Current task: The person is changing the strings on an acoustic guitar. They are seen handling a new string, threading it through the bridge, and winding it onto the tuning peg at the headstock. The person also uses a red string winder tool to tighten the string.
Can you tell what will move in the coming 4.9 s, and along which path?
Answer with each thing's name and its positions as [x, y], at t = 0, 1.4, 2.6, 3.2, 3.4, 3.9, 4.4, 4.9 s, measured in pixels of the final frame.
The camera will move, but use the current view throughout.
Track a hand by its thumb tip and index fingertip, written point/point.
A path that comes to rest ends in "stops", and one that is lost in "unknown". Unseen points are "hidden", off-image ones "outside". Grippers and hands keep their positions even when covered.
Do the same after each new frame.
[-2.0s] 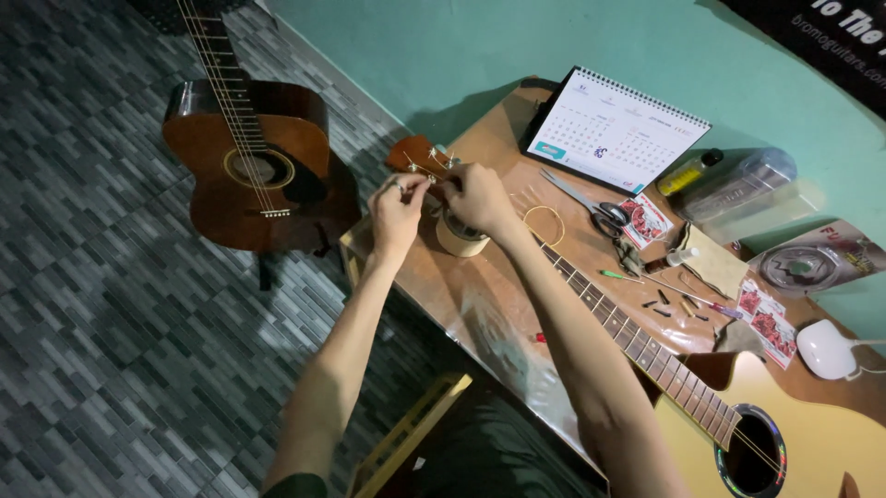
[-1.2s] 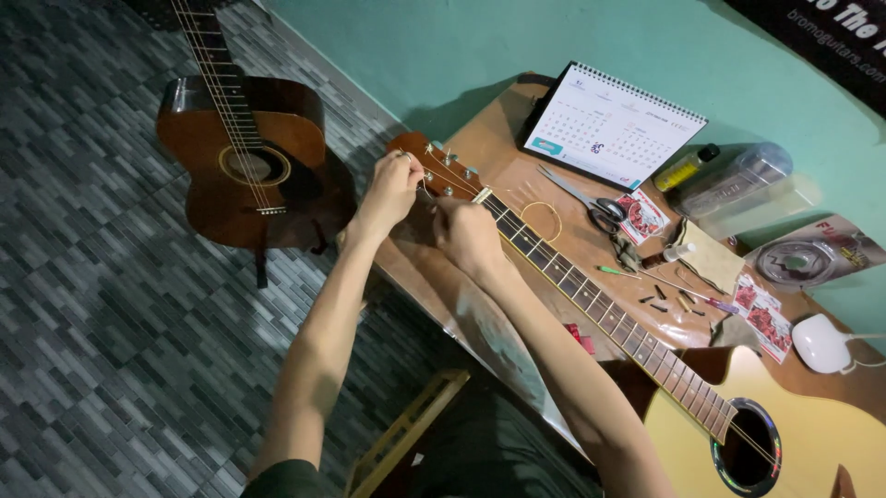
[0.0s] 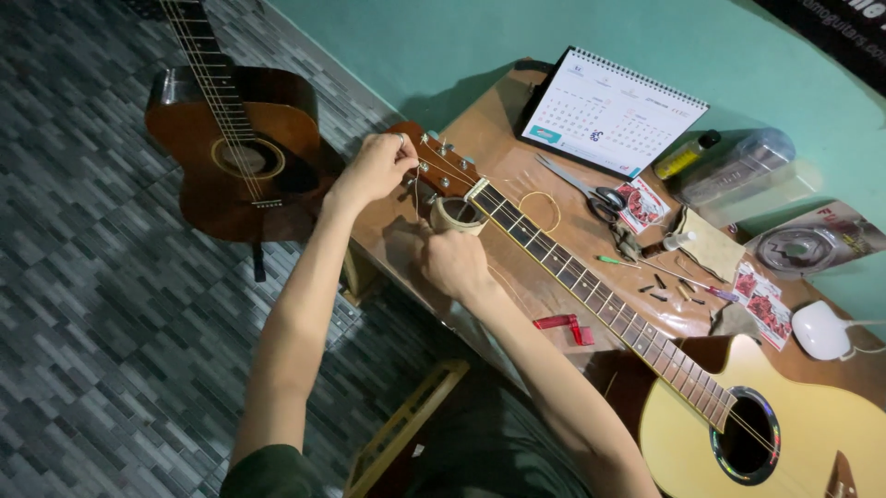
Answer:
long bronze guitar string: [419, 216] [482, 255] [395, 221] [398, 228] [392, 227] [459, 424] outside outside
left hand: [414, 161]/[414, 161] [419, 174]/[417, 169] [423, 156]/[423, 147] [420, 169]/[418, 147] [425, 169]/[420, 150] outside unknown
right hand: [426, 261]/[438, 257] [488, 179]/[478, 182] [426, 158]/[425, 153] [434, 161]/[439, 156] [447, 159]/[454, 150] [663, 368]/[662, 375] outside outside

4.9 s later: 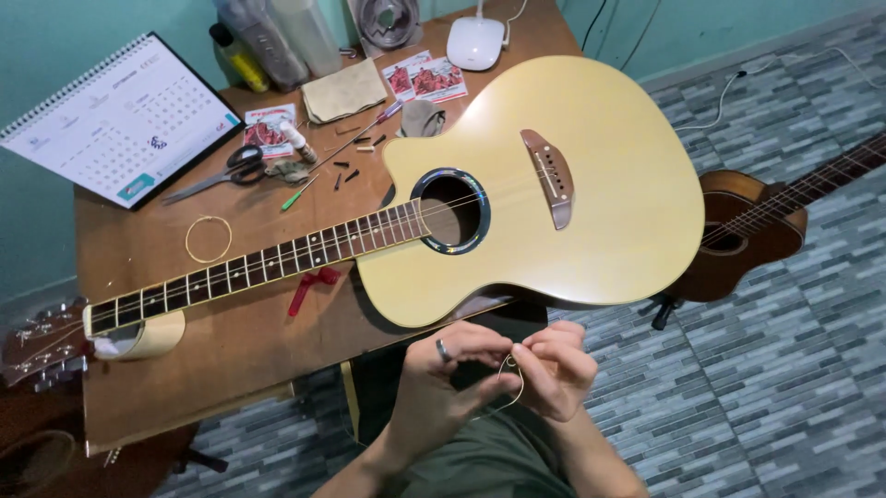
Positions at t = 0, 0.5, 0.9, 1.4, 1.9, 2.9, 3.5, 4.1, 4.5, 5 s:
long bronze guitar string: [514, 380] [484, 375] [513, 353] [492, 344] [500, 344] [464, 347] [452, 355] [448, 330] [448, 340] [439, 342]
left hand: [516, 375]/[511, 350] [486, 352]/[484, 348] [496, 348]/[493, 340] [481, 360]/[480, 331] [494, 343]/[474, 338] [458, 346]/[457, 346] [440, 340]/[439, 341] [433, 323]/[437, 323] [442, 344]/[440, 327] [426, 339]/[427, 338]
right hand: [512, 356]/[519, 348] [491, 362]/[490, 364] [527, 349]/[529, 355] [486, 352]/[491, 342] [514, 345]/[510, 350] [472, 354]/[470, 349] [462, 335]/[461, 331] [460, 324]/[454, 331] [465, 328]/[461, 332] [457, 336]/[456, 351]

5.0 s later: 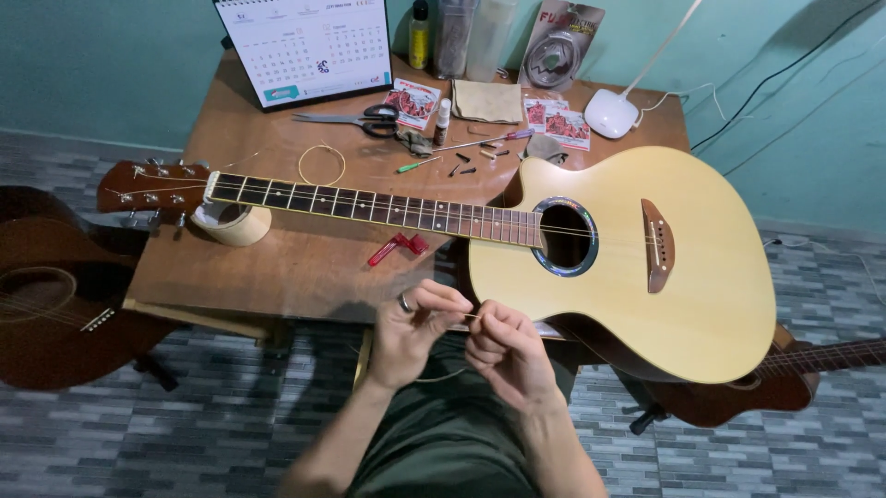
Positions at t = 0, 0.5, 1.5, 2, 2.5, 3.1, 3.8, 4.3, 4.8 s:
long bronze guitar string: [471, 321] [454, 310] [472, 327] [475, 362] [473, 369] [467, 330] [481, 341] [478, 345] [482, 363]
left hand: [461, 316]/[460, 315] [405, 279]/[401, 285] [445, 319]/[452, 339] [478, 335]/[444, 358] [470, 342]/[433, 362] [443, 335]/[453, 367] [466, 326]/[464, 352] [474, 336]/[476, 344] [471, 359]/[467, 371]
right hand: [488, 317]/[485, 332] [486, 322]/[489, 341] [502, 332]/[498, 342] [484, 351]/[511, 359] [474, 356]/[504, 363] [482, 319]/[480, 327] [495, 334]/[476, 329] [484, 333]/[487, 354] [495, 354]/[497, 379]

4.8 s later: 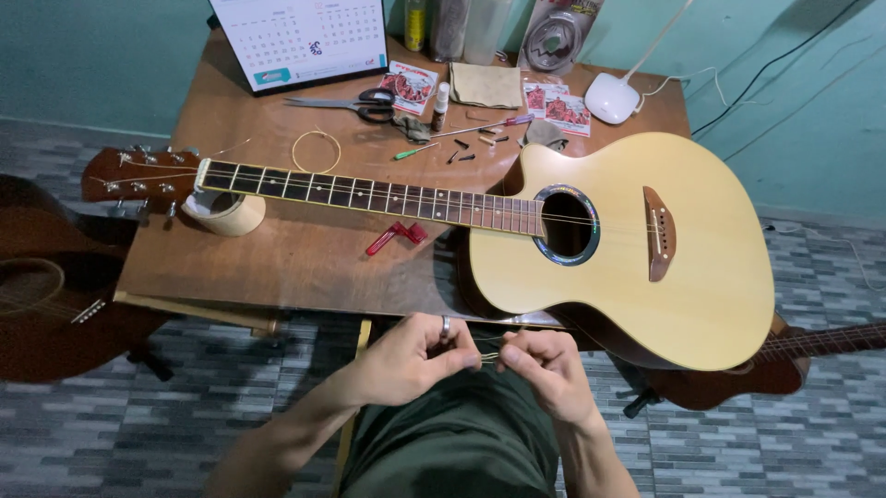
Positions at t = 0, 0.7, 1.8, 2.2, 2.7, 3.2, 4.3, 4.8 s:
long bronze guitar string: [489, 358] [491, 330] [481, 352] [482, 342] [482, 338] [484, 327] [484, 336] [488, 338]
left hand: [478, 354]/[474, 367] [485, 342]/[486, 319] [476, 339]/[470, 344] [478, 324]/[482, 330] [478, 333]/[476, 330] [480, 329]/[480, 329] [468, 309]/[482, 288] [485, 339]/[492, 336]
right hand: [502, 350]/[504, 374] [489, 350]/[489, 357] [483, 345]/[485, 349] [493, 330]/[493, 329] [487, 331]/[486, 327] [489, 326]/[486, 330] [508, 326]/[504, 322] [494, 337]/[491, 332]

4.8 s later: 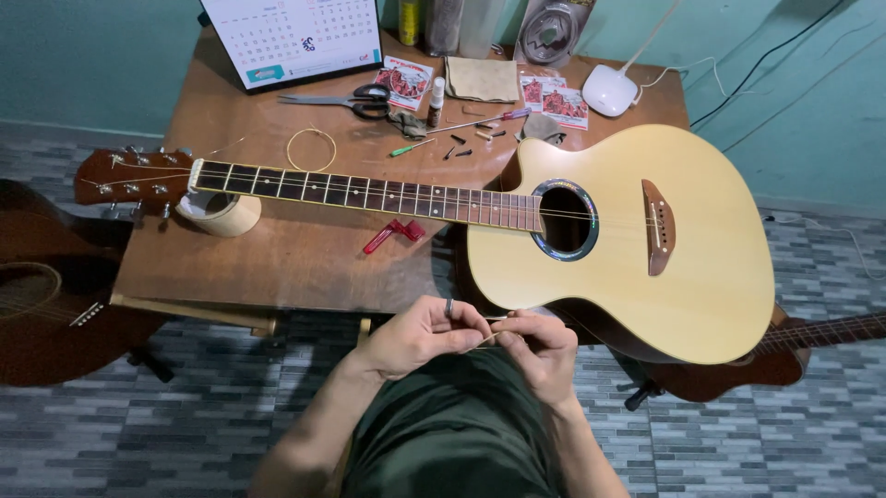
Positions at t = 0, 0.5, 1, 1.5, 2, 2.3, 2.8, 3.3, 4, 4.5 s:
long bronze guitar string: [486, 333] [479, 338] [481, 322] [484, 332] [483, 333] [481, 316] [486, 349] [482, 327] [492, 325] [486, 330]
left hand: [483, 335]/[491, 331] [467, 326]/[470, 326] [482, 321]/[477, 315] [471, 327]/[480, 313] [477, 338]/[476, 330] [473, 320]/[475, 322] [483, 344]/[487, 341] [477, 320]/[468, 294] [483, 322]/[483, 321] [484, 322]/[480, 313]
right hand: [492, 333]/[489, 327] [494, 326]/[487, 323] [487, 319]/[482, 325] [497, 330]/[496, 337] [490, 322]/[490, 326] [483, 315]/[477, 307] [482, 334]/[483, 333] [486, 318]/[487, 323] [494, 320]/[493, 318] [494, 321]/[492, 315]

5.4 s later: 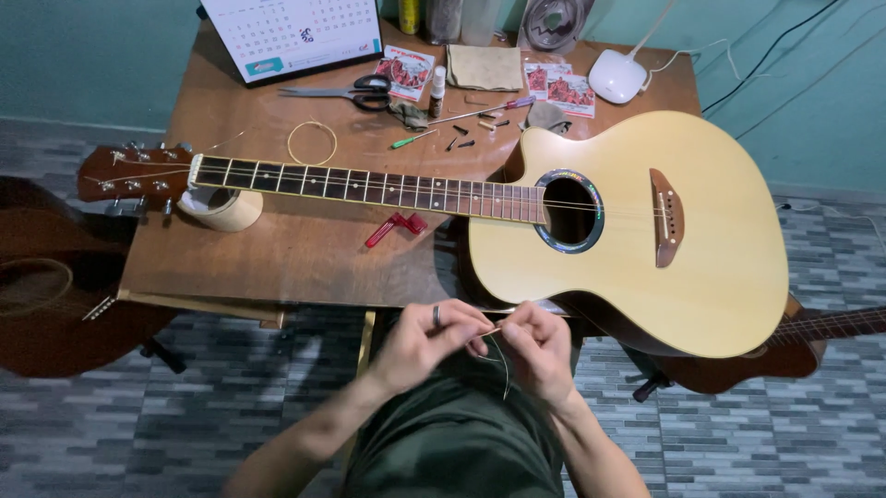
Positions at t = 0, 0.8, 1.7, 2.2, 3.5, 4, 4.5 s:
long bronze guitar string: [494, 346] [474, 319] [482, 324] [432, 273] [430, 262] [453, 331] [445, 312]
left hand: [479, 335]/[489, 332] [458, 315]/[461, 325] [469, 291]/[477, 322] [397, 255]/[405, 279] [405, 259]/[422, 290] [461, 279]/[469, 307] [422, 264]/[434, 286]
right hand: [502, 324]/[501, 336] [493, 330]/[485, 315] [496, 300]/[484, 305] [509, 312]/[500, 290] [502, 333]/[477, 305] [498, 293]/[482, 283] [494, 380]/[491, 389]

